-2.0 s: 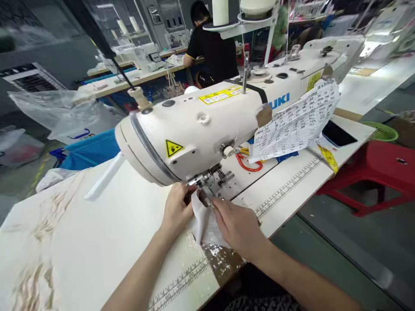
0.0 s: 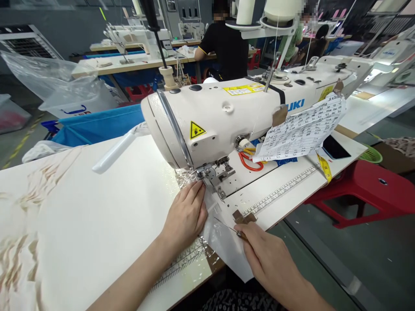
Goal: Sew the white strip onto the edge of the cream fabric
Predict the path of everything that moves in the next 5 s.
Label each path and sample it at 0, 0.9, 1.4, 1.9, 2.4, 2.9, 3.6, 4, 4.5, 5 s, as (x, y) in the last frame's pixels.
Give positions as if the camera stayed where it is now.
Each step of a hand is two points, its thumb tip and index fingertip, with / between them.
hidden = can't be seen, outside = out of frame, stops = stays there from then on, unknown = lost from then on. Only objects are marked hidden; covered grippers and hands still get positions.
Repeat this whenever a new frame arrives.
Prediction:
wooden-handled awl: (237, 233) (222, 218) (214, 207) (218, 214) (247, 214) (246, 214) (233, 216) (211, 214) (205, 201) (207, 210)
cream fabric piece with white edging: (224, 235) (216, 221) (207, 211) (210, 211) (212, 207) (209, 201) (201, 195) (183, 177) (178, 169) (176, 164)
left hand: (204, 203)/(206, 185) (206, 209)/(210, 191) (196, 197)/(204, 185) (206, 205)/(209, 191) (206, 206)/(209, 190) (209, 208)/(209, 192) (207, 204)/(206, 187) (199, 201)/(203, 185) (198, 198)/(202, 182) (187, 217)/(194, 204)
right hand: (249, 238)/(233, 231) (231, 223)/(220, 217) (222, 215)/(213, 207) (225, 222)/(215, 218) (244, 215)/(237, 216) (242, 215)/(235, 213) (232, 218)/(221, 211) (209, 213)/(203, 208) (211, 209)/(204, 200) (212, 227)/(204, 210)

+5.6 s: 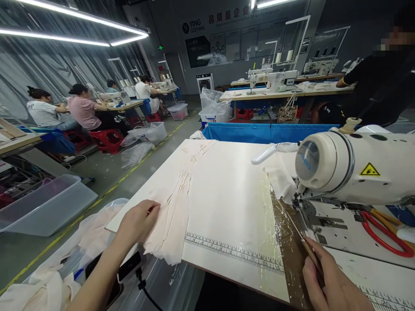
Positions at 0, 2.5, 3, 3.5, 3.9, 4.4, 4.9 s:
wooden-handled awl: (305, 244) hidden hidden outside outside outside outside
cream fabric piece with white edging: hidden (318, 274) (331, 276) (347, 278) (340, 275) (328, 265) (315, 275)
left hand: (158, 206)/(158, 210) (294, 227)/(297, 211) unknown

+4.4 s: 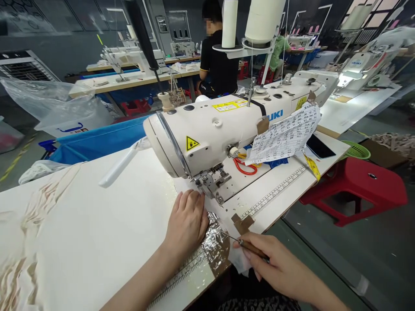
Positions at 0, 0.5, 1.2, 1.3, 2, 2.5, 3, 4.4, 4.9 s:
wooden-handled awl: (244, 244) (241, 248) (241, 249) (240, 249) (224, 240) (207, 261) (217, 203) (212, 199) (214, 197)
cream fabric piece with white edging: (224, 225) (220, 241) (219, 231) (220, 231) (214, 223) (205, 240) (207, 208) (204, 204) (204, 205)
left hand: (204, 208)/(205, 194) (199, 208)/(201, 194) (199, 203)/(202, 191) (201, 206)/(204, 194) (201, 207)/(204, 192) (196, 192)/(199, 195) (196, 193)/(198, 193) (195, 192)/(197, 191) (197, 193)/(197, 190)
right hand: (245, 251)/(243, 261) (237, 257)/(227, 255) (240, 255)/(230, 257) (239, 254)/(229, 258) (225, 249)/(219, 256) (219, 263)/(196, 257) (223, 210)/(217, 200) (218, 208)/(212, 202) (217, 210)/(212, 200)

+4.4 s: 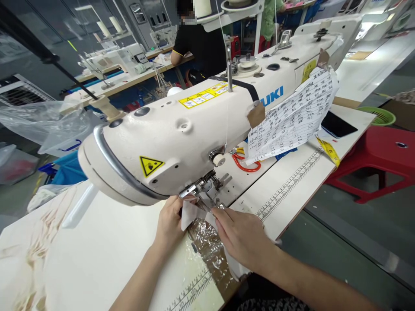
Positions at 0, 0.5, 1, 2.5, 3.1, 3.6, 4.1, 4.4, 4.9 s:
wooden-handled awl: (211, 210) (213, 206) (212, 205) (211, 205) (212, 211) (251, 284) (257, 280) (263, 259) (253, 252)
cream fabric piece with white edging: (202, 216) (203, 217) (204, 216) (201, 216) (204, 222) (227, 252) (233, 253) (243, 274) (236, 270)
left hand: (191, 204)/(194, 200) (194, 203)/(194, 199) (195, 202)/(194, 199) (196, 199)/(193, 203) (193, 207)/(200, 203) (194, 216)/(201, 201) (194, 223)/(202, 203) (188, 221)/(199, 202) (190, 215)/(200, 202)
right hand: (219, 220)/(212, 212) (219, 222)/(211, 210) (220, 221)/(211, 210) (221, 222)/(210, 211) (222, 225)/(214, 208) (263, 291)/(242, 286) (261, 289)/(245, 281) (252, 273)/(245, 265) (245, 265)/(237, 254)

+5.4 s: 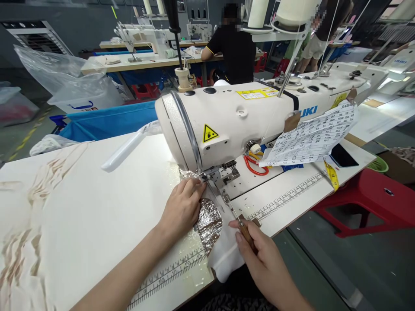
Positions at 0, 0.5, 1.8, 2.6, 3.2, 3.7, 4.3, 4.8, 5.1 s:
wooden-handled awl: (241, 225) (231, 213) (193, 260) (220, 199) (219, 200) (219, 200) (219, 198) (218, 196) (217, 195)
cream fabric piece with white edging: (226, 240) (220, 234) (203, 224) (210, 211) stops
left hand: (197, 195)/(208, 184) (196, 196)/(207, 185) (205, 187)/(206, 190) (202, 182)/(204, 184) stops
right hand: (237, 234)/(228, 225) (230, 218)/(220, 212) (205, 265)/(185, 249) (224, 206)/(219, 196) stops

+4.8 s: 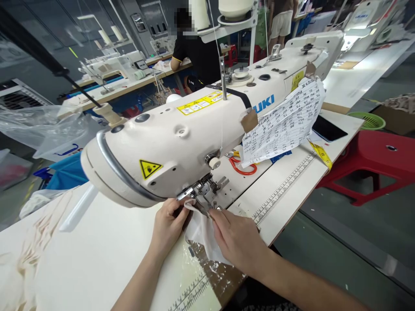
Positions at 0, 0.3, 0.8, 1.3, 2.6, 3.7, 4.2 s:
wooden-handled awl: (207, 213) (206, 212) (207, 210) (206, 207) (239, 266) (223, 240) (214, 231)
cream fabric piece with white edging: (204, 232) (202, 230) (202, 228) (201, 228) (221, 266) (217, 245) (209, 236)
left hand: (189, 204)/(192, 203) (189, 203)/(191, 203) (190, 205)/(191, 201) (188, 204)/(189, 203) (196, 229)/(200, 208) (202, 234)/(204, 212) (197, 229)/(200, 208)
right hand: (217, 222)/(209, 213) (217, 223)/(209, 213) (215, 224)/(207, 212) (215, 224)/(209, 213) (252, 270)/(230, 260) (236, 246)/(221, 239) (226, 237)/(214, 231)

